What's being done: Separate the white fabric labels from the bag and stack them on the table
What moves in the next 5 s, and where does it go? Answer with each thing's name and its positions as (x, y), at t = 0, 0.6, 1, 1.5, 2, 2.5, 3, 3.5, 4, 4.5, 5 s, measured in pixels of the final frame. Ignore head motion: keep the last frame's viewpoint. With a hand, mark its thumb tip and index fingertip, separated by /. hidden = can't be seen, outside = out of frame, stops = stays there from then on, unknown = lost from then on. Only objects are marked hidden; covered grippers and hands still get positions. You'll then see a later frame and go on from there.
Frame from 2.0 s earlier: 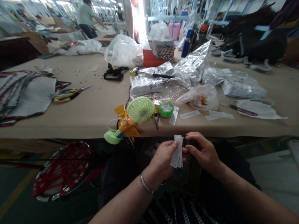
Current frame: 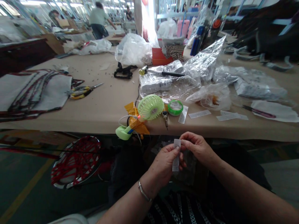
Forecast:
small stack of white fabric labels: (177, 155) (168, 137) (168, 135) (167, 133) (167, 135) (175, 135) (183, 134) (187, 145) (187, 147) (193, 147) (194, 151)
white fabric label: (183, 114) (183, 114) (183, 114) (183, 114) (183, 114) (182, 118) (186, 141) hidden hidden hidden hidden
white fabric label: (199, 114) (199, 114) (199, 114) (199, 114) (199, 114) (199, 114) (199, 114) (199, 116) (199, 120) (193, 153) hidden
left hand: (180, 147)/(183, 152) (168, 137)/(172, 139) (166, 133)/(169, 136) (165, 132)/(169, 135) (165, 135)/(168, 139) (170, 142)/(172, 145) (187, 135)/(188, 135) (188, 136)/(191, 137) (189, 139)/(191, 139) (194, 136)/(196, 138) (197, 142)/(198, 142)
right hand: (181, 142)/(181, 144) (171, 135)/(172, 137) (170, 133)/(170, 134) (170, 131)/(169, 133) (172, 136)/(171, 135) (184, 127)/(181, 126) (191, 138)/(188, 129) (200, 129)/(195, 129) (198, 126)/(194, 122) (193, 151)/(189, 153) (218, 127)/(224, 114)

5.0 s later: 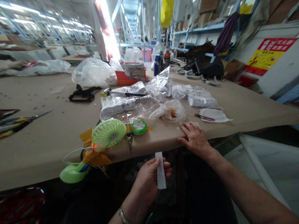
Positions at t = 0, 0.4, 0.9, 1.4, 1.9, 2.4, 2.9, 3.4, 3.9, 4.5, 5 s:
small stack of white fabric labels: (160, 170) (161, 171) (154, 172) (152, 174) (152, 177) (151, 181) (150, 185) (151, 190) (146, 184) (139, 183) (132, 163)
white fabric label: (186, 130) (189, 131) (154, 169) hidden hidden hidden hidden hidden hidden hidden hidden
left hand: (162, 160)/(163, 160) (163, 160)/(164, 160) (156, 162)/(156, 162) (155, 163)/(156, 163) (155, 165)/(158, 167) (155, 166)/(157, 168) (156, 172)/(157, 178) (157, 179)/(161, 182) (151, 173)/(154, 180) (144, 170)/(146, 179) (131, 165)/(136, 164)
right hand: (179, 138)/(182, 126) (189, 137)/(184, 135) (158, 180)/(152, 184) (157, 185)/(151, 183) (155, 163)/(149, 156) (155, 166)/(150, 157) (151, 168)/(154, 169) (156, 181)/(148, 178) (151, 172)/(146, 161) (141, 165)/(144, 167) (135, 160)/(137, 162)

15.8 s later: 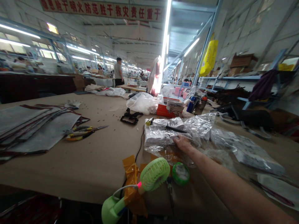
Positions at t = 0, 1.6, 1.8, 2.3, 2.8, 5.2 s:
thick bundle of white fabric labels: hidden (185, 149) (196, 157) outside outside hidden
right hand: (173, 138)/(174, 138) (189, 147)/(189, 147) (203, 157)/(203, 155) outside outside (222, 158)/(224, 162)

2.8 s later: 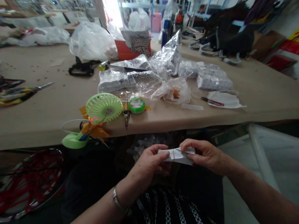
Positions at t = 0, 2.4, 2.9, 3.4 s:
thick bundle of white fabric labels: (177, 156) hidden hidden (156, 144)
right hand: (188, 157)/(183, 154) (176, 86)/(177, 90) (175, 85)/(174, 88) (166, 144)/(155, 140)

